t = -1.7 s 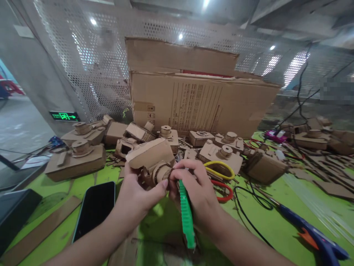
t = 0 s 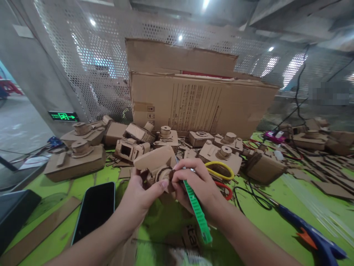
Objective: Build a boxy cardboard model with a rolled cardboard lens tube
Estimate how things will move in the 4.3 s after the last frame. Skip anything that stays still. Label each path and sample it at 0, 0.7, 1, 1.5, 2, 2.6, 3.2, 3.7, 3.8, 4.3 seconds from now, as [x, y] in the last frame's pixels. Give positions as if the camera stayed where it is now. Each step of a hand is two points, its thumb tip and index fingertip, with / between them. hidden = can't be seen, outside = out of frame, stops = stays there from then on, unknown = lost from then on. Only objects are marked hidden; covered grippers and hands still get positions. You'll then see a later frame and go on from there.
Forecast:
cardboard camera model with lens tube: [157, 169] [155, 171] [155, 167] [150, 165] [154, 171] [151, 172] [176, 160] [170, 172] [169, 173] [156, 156]
green utility knife: [196, 208] [196, 210] [192, 189] [176, 175] hidden hidden [159, 189] stops
left hand: [169, 177]/[156, 157] [166, 171]/[157, 157] [162, 166]/[154, 151] [154, 159]/[147, 152] [158, 164]/[155, 157] [150, 171]/[159, 168] [148, 160]/[156, 153] [163, 183]/[164, 166] [163, 183]/[164, 164] [162, 166]/[150, 150]
right hand: [179, 180]/[173, 184] [179, 178]/[175, 184] [186, 167]/[177, 164] [186, 172]/[173, 160] [179, 174]/[176, 165] [179, 180]/[175, 174] [196, 151]/[195, 154] [185, 157]/[174, 162] [182, 158]/[175, 162] [191, 168]/[180, 162]

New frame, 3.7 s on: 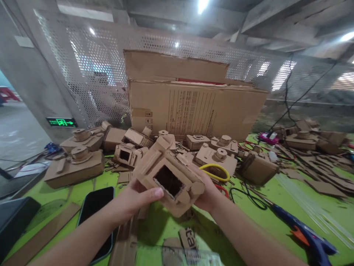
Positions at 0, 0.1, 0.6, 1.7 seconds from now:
cardboard camera model with lens tube: [168, 176] [167, 176] [154, 161] [155, 162]
left hand: [161, 186]/[162, 169] [161, 186]/[162, 168] [160, 170]/[149, 155] [165, 174]/[149, 159]
right hand: [181, 161]/[172, 165] [179, 162]/[173, 165] [187, 171]/[176, 166] [174, 174]/[167, 174]

